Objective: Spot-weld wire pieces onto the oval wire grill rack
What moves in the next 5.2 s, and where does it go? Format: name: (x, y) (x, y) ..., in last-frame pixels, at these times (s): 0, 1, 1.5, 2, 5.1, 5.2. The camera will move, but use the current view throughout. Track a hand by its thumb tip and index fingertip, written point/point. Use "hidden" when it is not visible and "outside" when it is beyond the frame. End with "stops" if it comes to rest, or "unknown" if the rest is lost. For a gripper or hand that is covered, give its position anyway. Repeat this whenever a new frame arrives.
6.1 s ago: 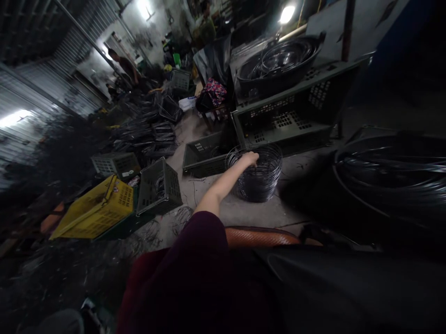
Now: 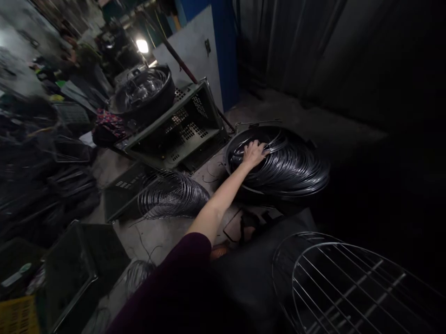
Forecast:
oval wire grill rack: (362, 292) (362, 292) (362, 292) outside (371, 315) (371, 319)
thin wire ring: (259, 148) hidden hidden (202, 177) hidden hidden

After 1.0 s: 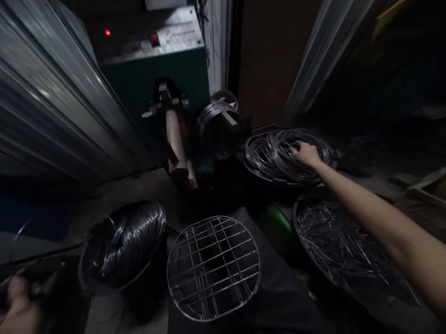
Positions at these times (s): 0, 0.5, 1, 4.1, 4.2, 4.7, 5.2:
oval wire grill rack: (214, 267) (214, 267) (225, 260) (237, 245) (238, 246) (240, 246) (237, 261)

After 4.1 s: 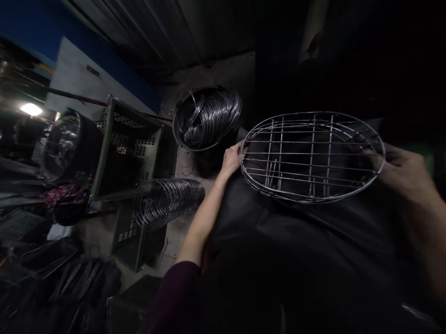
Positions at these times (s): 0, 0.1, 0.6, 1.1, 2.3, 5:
oval wire grill rack: (311, 158) (313, 159) (317, 161) (301, 174) (309, 164) hidden
right hand: (356, 152)/(353, 146) (353, 156)/(353, 148) (353, 148)/(357, 148) (360, 152)/(356, 150) (357, 147)/(365, 140) outside

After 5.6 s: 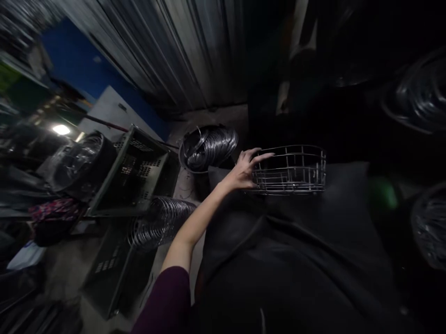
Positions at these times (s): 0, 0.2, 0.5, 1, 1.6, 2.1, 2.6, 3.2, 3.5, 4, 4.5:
oval wire grill rack: (287, 171) (289, 173) (292, 172) (293, 172) (296, 156) (298, 137) (295, 128) (293, 125) stops
short wire piece: (370, 193) (336, 187) (288, 178) (276, 178) (280, 164) hidden hidden hidden hidden hidden hidden
left hand: (268, 189)/(269, 152) (269, 194)/(266, 156) (268, 195)/(268, 161) (270, 194)/(273, 161) (266, 180)/(277, 149) (277, 149)/(283, 128) (284, 116)/(273, 107) (284, 105)/(269, 104) (284, 103)/(269, 102) (285, 102)/(270, 99) (283, 100)/(269, 97)

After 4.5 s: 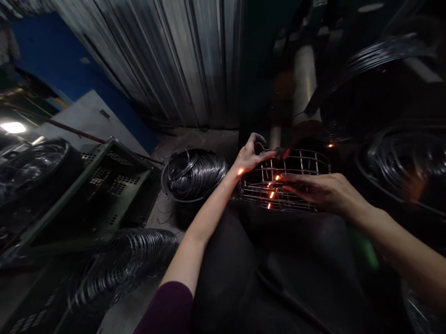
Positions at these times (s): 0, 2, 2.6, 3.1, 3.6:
oval wire grill rack: (284, 181) (291, 248) (290, 239) (289, 240) (292, 255)
left hand: (278, 152)/(264, 144) (226, 195)/(231, 199) (239, 211)/(240, 199) (241, 217)/(231, 197) (246, 246)/(233, 204)
right hand: (290, 184)/(283, 175) (302, 213)/(301, 209) (323, 226)/(319, 209) (330, 233)/(328, 221) (353, 274)/(343, 251)

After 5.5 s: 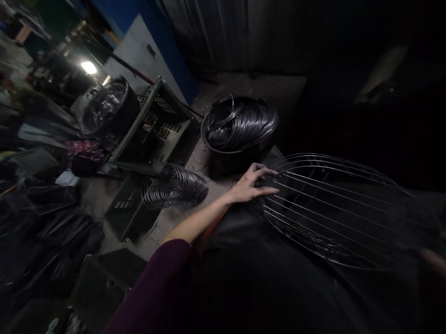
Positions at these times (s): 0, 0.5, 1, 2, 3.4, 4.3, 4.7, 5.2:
oval wire grill rack: (341, 212) (351, 207) (353, 198) (351, 196) (354, 188) (376, 112) (388, 96) (396, 90)
left hand: (280, 192)/(279, 176) (281, 190)/(276, 174) (276, 191)/(277, 180) (277, 183)/(276, 174) (270, 176)/(277, 164) (297, 128)/(302, 121) (302, 117)/(309, 106) (307, 112)/(315, 100)

